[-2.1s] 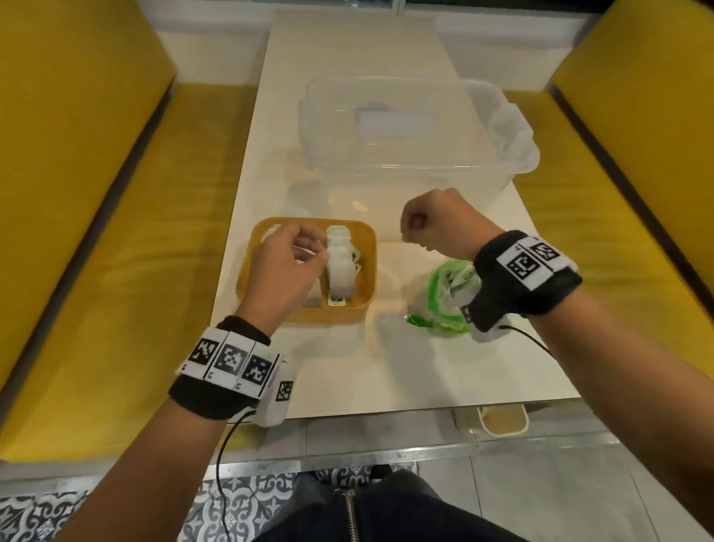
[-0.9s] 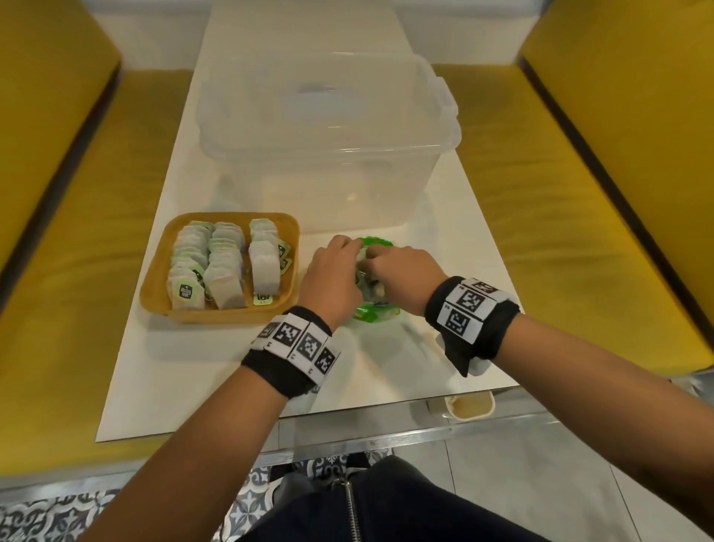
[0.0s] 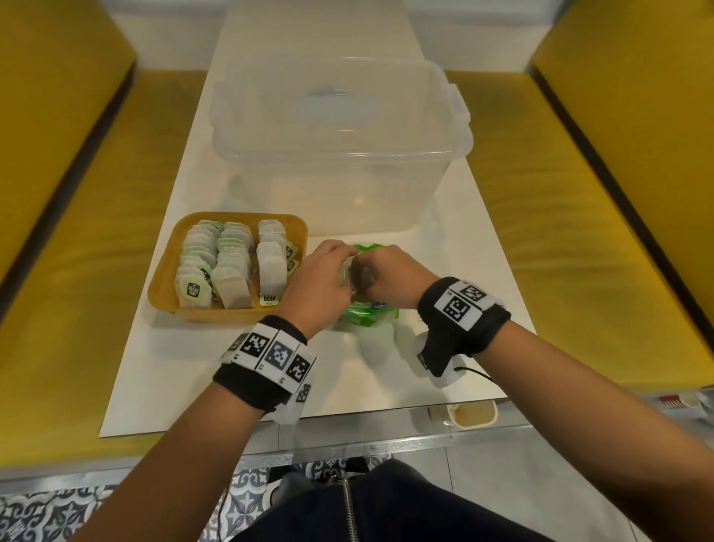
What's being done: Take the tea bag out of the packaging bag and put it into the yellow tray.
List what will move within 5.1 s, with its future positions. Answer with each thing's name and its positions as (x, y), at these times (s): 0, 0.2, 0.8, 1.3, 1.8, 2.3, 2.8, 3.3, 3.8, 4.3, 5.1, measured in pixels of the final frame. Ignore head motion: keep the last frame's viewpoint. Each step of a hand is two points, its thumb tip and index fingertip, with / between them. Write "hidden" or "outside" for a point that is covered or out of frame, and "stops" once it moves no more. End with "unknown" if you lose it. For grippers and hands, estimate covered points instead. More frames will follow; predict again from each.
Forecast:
green and clear plastic packaging bag: (367, 291) (367, 291) (365, 283) (322, 279) stops
small bunch of white tea bags: hidden hidden (369, 268) (352, 254) (236, 254) (199, 270) (200, 266) (166, 265) (185, 266) (209, 269) (221, 267)
white tea bag: hidden hidden hidden hidden hidden hidden (223, 258) (262, 285) (266, 276) hidden hidden
left hand: (339, 282)/(355, 247) (342, 280)/(357, 246) (347, 277)/(353, 245) (356, 254)/(346, 223) (259, 259)/(262, 240) (191, 252)/(213, 251) (191, 242)/(211, 245) (165, 250)/(180, 243) (189, 267)/(209, 256) (221, 263)/(234, 254) (207, 246)/(231, 246)
right hand: (366, 292)/(356, 290) (357, 287)/(362, 290) (376, 274)/(383, 229) (352, 253)/(352, 242) (245, 240)/(248, 234) (211, 237)/(209, 235) (231, 242)/(219, 222) (264, 260)/(265, 266) (275, 254)/(273, 253) (211, 259)/(207, 243) (228, 241)/(227, 239)

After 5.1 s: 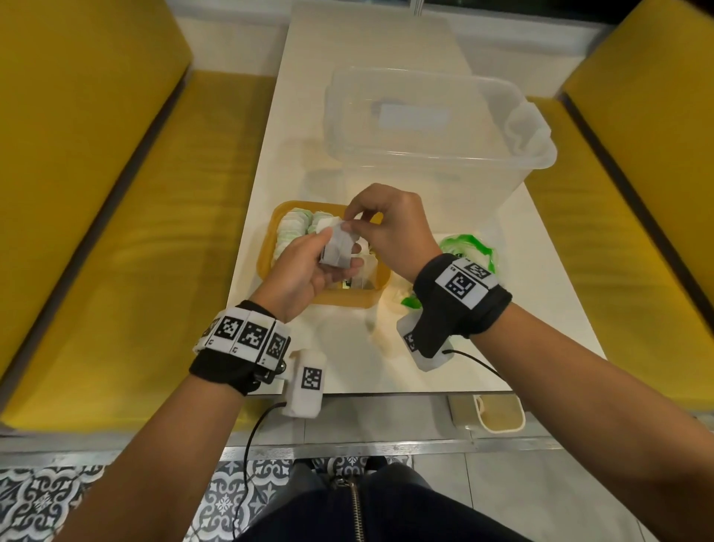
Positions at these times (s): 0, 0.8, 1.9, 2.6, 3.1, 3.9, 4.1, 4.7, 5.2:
small bunch of white tea bags: (338, 247) (332, 250) (287, 249) (336, 245) hidden hidden hidden hidden hidden
left hand: (328, 227)/(350, 229) (327, 236)/(344, 234) (282, 239)/(296, 234) (339, 243)/(331, 229) (336, 279)/(346, 269) (349, 279)/(355, 267) (345, 249)/(345, 229) (349, 240)/(347, 244) (355, 245)/(360, 244)
right hand: (347, 224)/(347, 222) (349, 243)/(348, 228) (362, 261)/(354, 263) (345, 239)/(348, 237) (355, 273)/(359, 278) (361, 263)/(358, 250) (374, 251)/(369, 241) (376, 253)/(368, 243) (371, 247)/(367, 242)

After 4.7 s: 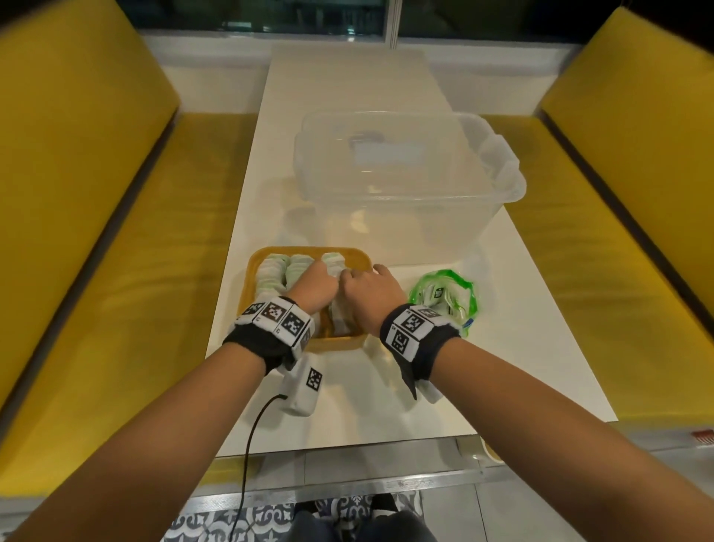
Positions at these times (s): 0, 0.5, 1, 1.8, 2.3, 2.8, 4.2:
left hand: (328, 282)/(327, 284) (335, 284)/(341, 282) (338, 295)/(348, 282) (329, 293)/(335, 288) (332, 282)/(335, 282) (318, 296)/(321, 265) (335, 341)/(341, 343)

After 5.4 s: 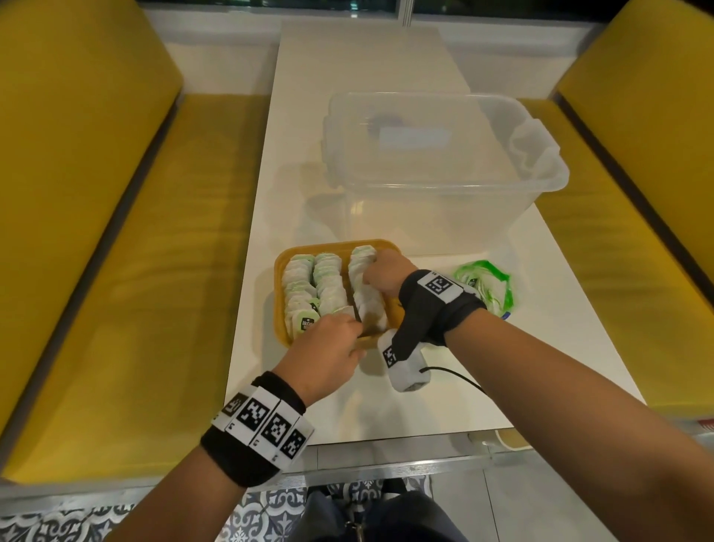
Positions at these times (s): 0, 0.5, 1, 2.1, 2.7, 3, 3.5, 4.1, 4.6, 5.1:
green and clear plastic packaging bag: (483, 288) (483, 288) (483, 288) (480, 313) (486, 315) (484, 306) stops
bunch of tea bags with green tags: hidden hidden hidden hidden (476, 298) (506, 261) (486, 258) (429, 272) (421, 274) (434, 273)
white tea bag: hidden hidden hidden hidden hidden hidden hidden hidden (475, 291) (464, 271)
left hand: (365, 345)/(365, 337) (372, 343)/(367, 347) (377, 340)/(378, 323) (428, 341)/(444, 338) (443, 332)/(457, 322) (476, 280)/(472, 254) (490, 249)/(491, 243) (438, 264)/(438, 256) (435, 269)/(428, 263) (452, 259)/(462, 254)
right hand: (371, 271)/(372, 276) (371, 287)/(373, 287) (460, 253)/(448, 260) (479, 316)/(470, 315) (484, 312)/(478, 304) (506, 275)/(506, 267) (495, 269)/(473, 257) (456, 306)/(471, 311) (492, 284)/(497, 297) (491, 265)/(480, 265)

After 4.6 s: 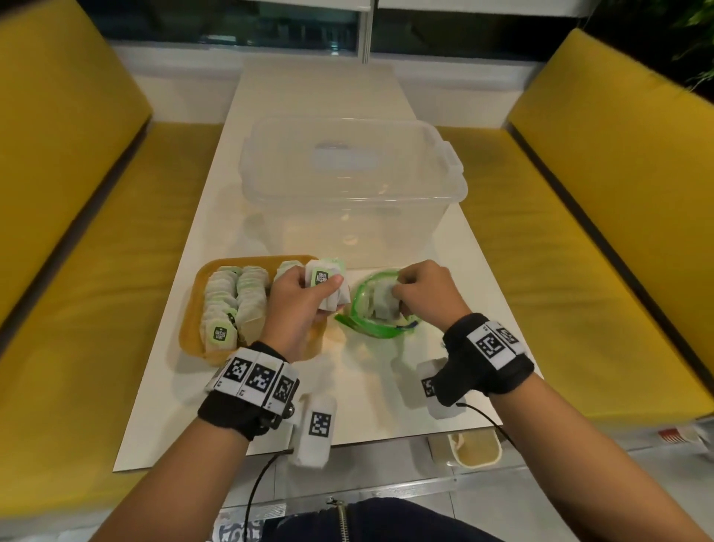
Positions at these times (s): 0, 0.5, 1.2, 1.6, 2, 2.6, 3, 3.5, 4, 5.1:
bunch of tea bags with green tags: (326, 283) (335, 281) (245, 332) (208, 347) (195, 352) (203, 331) (177, 324) (186, 337) (208, 336) (203, 320)
white tea bag: (385, 300) (359, 278) (257, 323) (235, 333) (218, 318) (219, 291) (274, 300) (286, 318) hidden hidden
left hand: (338, 278)/(333, 272) (351, 267)/(362, 263) (257, 321)/(263, 298) (222, 338)/(236, 313) (191, 321)/(224, 305) (205, 303)/(229, 294) (181, 297)/(198, 289) (192, 314)/(210, 302) (224, 327)/(234, 310) (213, 296)/(221, 288)
right hand: (400, 292)/(405, 304) (379, 271)/(369, 271) (257, 318)/(250, 297) (233, 318)/(235, 309) (230, 295)/(237, 296) (239, 274)/(241, 275) (284, 276)/(281, 277) (297, 306)/(292, 310) (208, 315)/(201, 301) (269, 274)/(273, 276)

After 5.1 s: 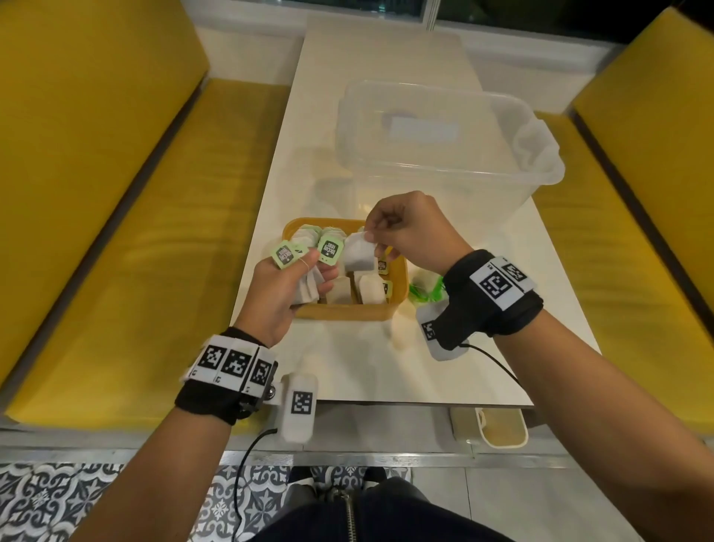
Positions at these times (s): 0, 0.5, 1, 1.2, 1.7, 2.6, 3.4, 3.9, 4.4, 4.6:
bunch of tea bags with green tags: (302, 272) (301, 262) (316, 274) (307, 272) (354, 305) (355, 311) (357, 313) (358, 313) (346, 295) (340, 293)
white tea bag with green tag: (359, 253) (360, 263) (355, 269) (369, 265) hidden hidden hidden hidden hidden hidden
left hand: (316, 249)/(319, 243) (320, 246)/(320, 242) (338, 264)/(334, 253) (331, 267)/(332, 264) (352, 306)/(365, 305) (352, 311)/(362, 312) (352, 314)/(362, 321) (350, 312)/(366, 315) (344, 294)/(356, 291) (337, 291)/(350, 285)
right hand: (370, 234)/(373, 237) (369, 249)/(362, 249) (360, 249)/(352, 237) (378, 248)/(362, 247) (367, 297)/(360, 301) (376, 301)/(361, 308) (375, 298)/(369, 305) (363, 280)/(362, 277) (373, 277)/(355, 258) (374, 277)/(350, 246)

